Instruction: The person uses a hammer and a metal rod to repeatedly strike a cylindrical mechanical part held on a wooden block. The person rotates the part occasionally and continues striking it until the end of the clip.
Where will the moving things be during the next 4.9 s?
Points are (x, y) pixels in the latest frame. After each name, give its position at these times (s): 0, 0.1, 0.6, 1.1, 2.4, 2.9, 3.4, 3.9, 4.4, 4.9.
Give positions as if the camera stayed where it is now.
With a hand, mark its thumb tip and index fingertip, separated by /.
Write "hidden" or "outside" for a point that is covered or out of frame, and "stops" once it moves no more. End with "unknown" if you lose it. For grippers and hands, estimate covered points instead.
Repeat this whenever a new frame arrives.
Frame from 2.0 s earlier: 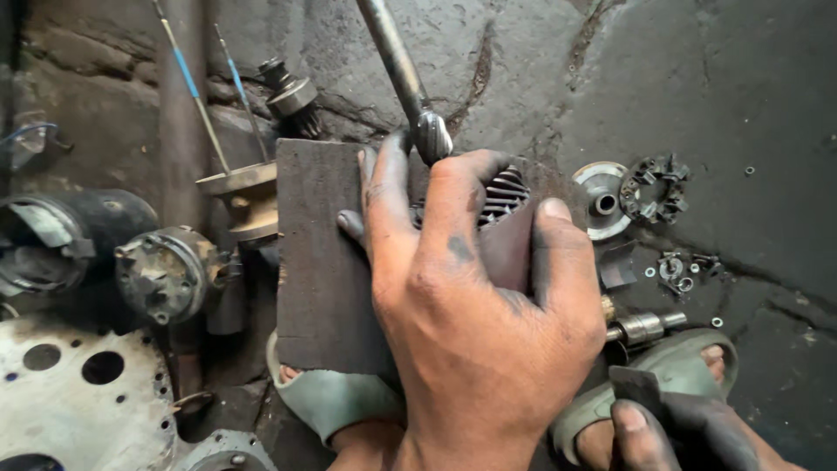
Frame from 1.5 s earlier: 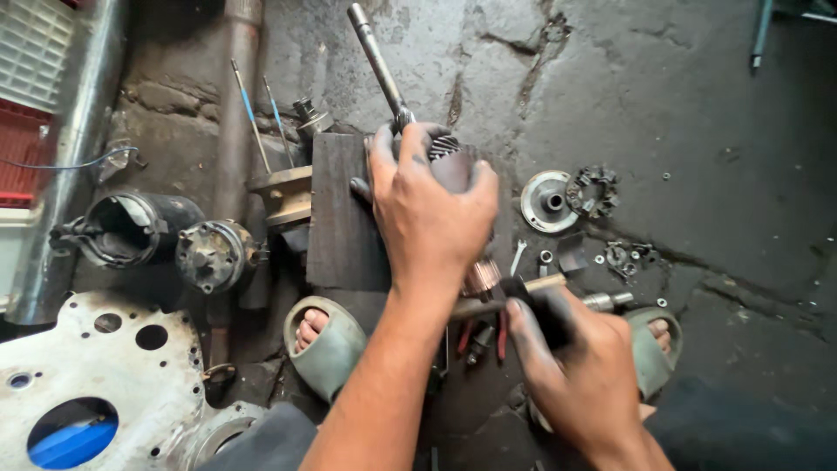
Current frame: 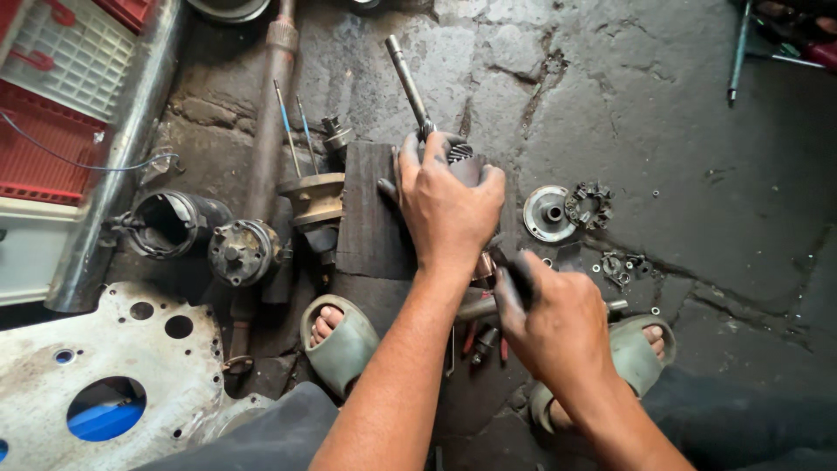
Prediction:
flat dark scraper blade: (505, 268) (509, 277) (518, 307) (544, 289) (504, 265) (504, 267) (513, 283) (507, 269) (509, 273) (514, 283)
left hand: (486, 166)/(453, 143) (489, 167)/(453, 140) (499, 177)/(454, 139) (484, 182)/(435, 144) (483, 171)/(441, 149) stops
right hand: (501, 277)/(518, 280) (500, 284)/(519, 288) (507, 309)/(514, 305) (535, 294)/(552, 307) (496, 270)/(508, 274) (496, 272)/(507, 276) (501, 286)/(511, 288) (499, 276)/(510, 280) (500, 277)/(513, 268) (504, 287)/(514, 294)

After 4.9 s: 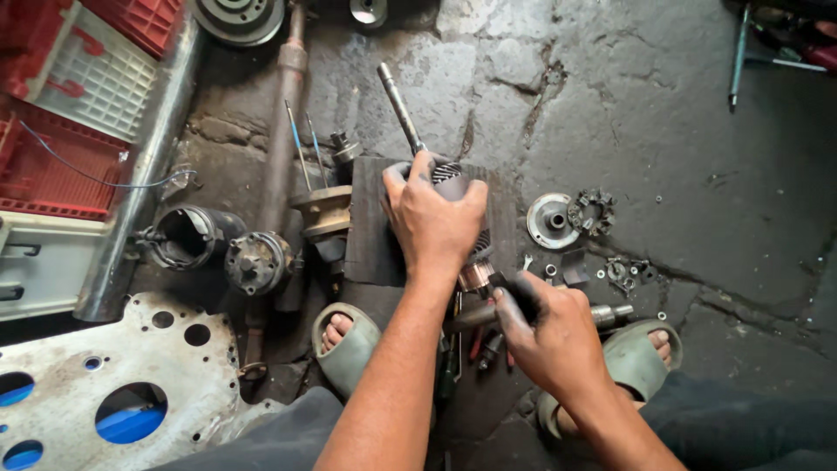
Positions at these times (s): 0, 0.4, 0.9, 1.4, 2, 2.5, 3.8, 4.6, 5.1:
flat dark scraper blade: (506, 288) (504, 292) (515, 305) (514, 291) (507, 294) (496, 279) (499, 285) (507, 302) (536, 319)
right hand: (496, 292)/(506, 299) (496, 297)/(511, 295) (506, 310)/(516, 316) (506, 295)/(518, 302) (498, 299)/(511, 298) (489, 289)/(495, 295) (491, 293)/(502, 289) (497, 305)/(507, 301) (527, 327)/(537, 325)

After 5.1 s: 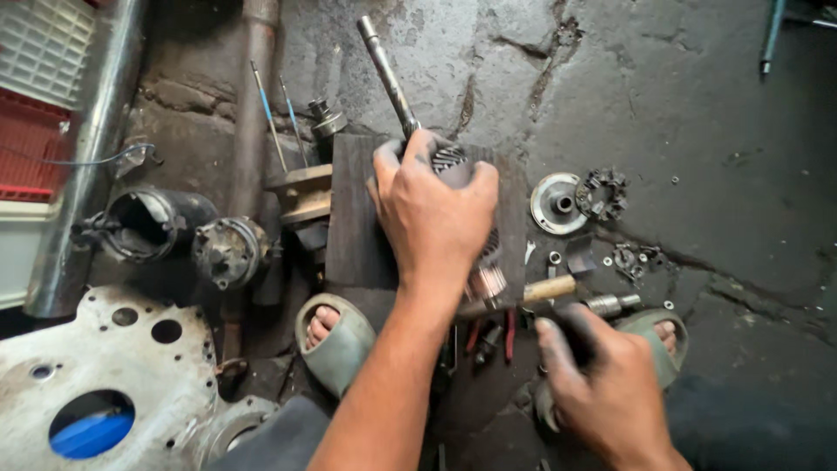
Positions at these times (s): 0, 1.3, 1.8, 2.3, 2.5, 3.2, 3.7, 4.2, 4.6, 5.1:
flat dark scraper blade: (552, 318) (524, 295) (513, 291) (512, 290) (509, 287) (510, 300) (507, 282) (506, 275) (510, 335) (517, 365)
left hand: (478, 162)/(440, 144) (483, 161)/(446, 124) (485, 160)/(446, 127) (484, 159)/(445, 129) (488, 159)/(447, 131) (475, 161)/(452, 132) (482, 165)/(476, 142) (483, 166)/(477, 148) (483, 165)/(472, 142) (480, 179)/(470, 149)
right hand: (542, 328)/(553, 324) (518, 303)/(529, 314) (502, 295)/(518, 306) (507, 296)/(522, 307) (501, 299)/(517, 304) (500, 307)/(518, 318) (498, 293)/(508, 297) (495, 287)/(505, 283) (497, 342)/(501, 331) (509, 380)/(518, 351)

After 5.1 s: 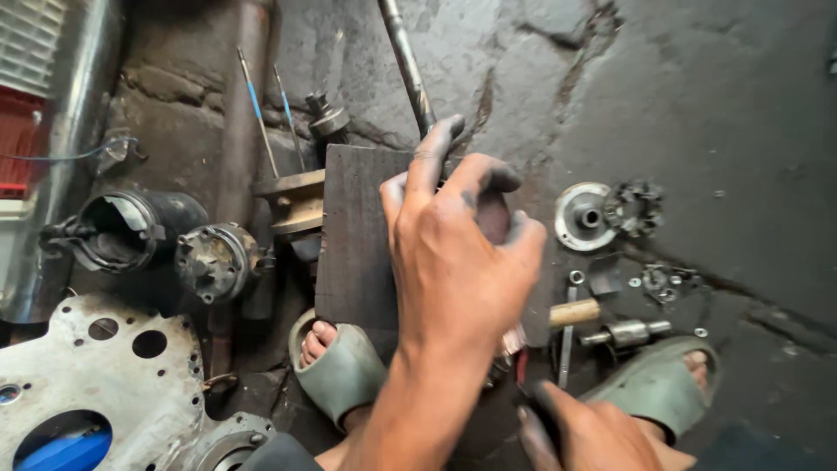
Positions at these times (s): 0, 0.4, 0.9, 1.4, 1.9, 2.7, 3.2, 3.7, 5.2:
flat dark scraper blade: (536, 403) (555, 385) (585, 356) (562, 343) (548, 350) (534, 322) (544, 351) (545, 343) (574, 364)
left hand: (515, 215)/(505, 177) (501, 217)/(494, 175) (516, 223)/(479, 148) (522, 203)/(486, 138) (523, 199)/(483, 141) (528, 202)/(484, 145) (524, 199)/(480, 142) (528, 202)/(487, 145) (519, 208)/(473, 141)
right hand: (527, 420)/(537, 386) (530, 388)/(542, 367) (583, 375)/(584, 361) (560, 356)/(564, 359) (539, 361)/(547, 355) (525, 340)/(534, 337) (531, 363)/(548, 346) (532, 355)/(547, 345) (572, 379)/(576, 368)

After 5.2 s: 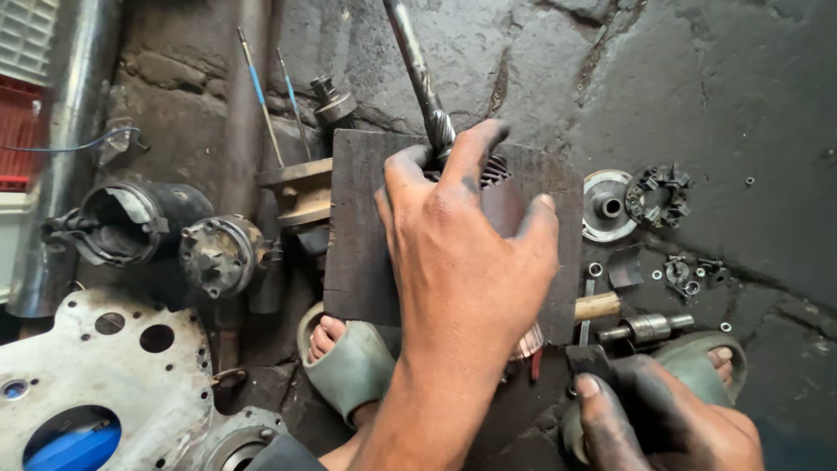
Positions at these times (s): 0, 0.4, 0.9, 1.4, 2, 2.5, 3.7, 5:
motor armature with steel shaft and copper commutator: (479, 216) (474, 195) (477, 182) (472, 191) (475, 186) (477, 187) stops
flat dark scraper blade: (592, 369) (564, 358) (560, 340) (514, 368) (562, 361) (564, 359) (557, 354) (558, 320)
left hand: (539, 197)/(487, 118) (539, 191)/(473, 107) (544, 187)/(473, 106) (540, 177)/(481, 126) (531, 180)/(482, 131) (535, 182)/(480, 131) (541, 178)/(486, 134) (545, 180)/(481, 133)
right hand: (591, 385)/(595, 373) (556, 375)/(572, 380) (549, 347)/(565, 349) (502, 386)/(525, 361) (557, 375)/(572, 382) (554, 376)/(576, 382) (543, 365)/(564, 345) (545, 344)/(559, 334)

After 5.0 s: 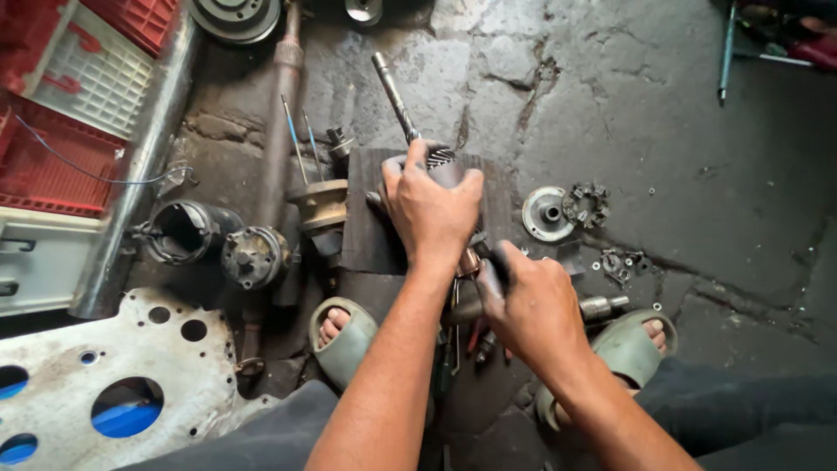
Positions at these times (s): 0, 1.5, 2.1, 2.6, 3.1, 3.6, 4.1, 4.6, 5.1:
flat dark scraper blade: (489, 258) (499, 283) (491, 262) (492, 269) (492, 277) (478, 325) (495, 279) (487, 265) (488, 270)
right hand: (481, 271)/(492, 270) (492, 288)/(504, 294) (484, 268)/(493, 268) (486, 275)/(497, 280) (483, 290)/(500, 281) (469, 334)/(489, 324) (490, 286)/(502, 290) (480, 275)/(496, 276) (480, 281)/(496, 273)

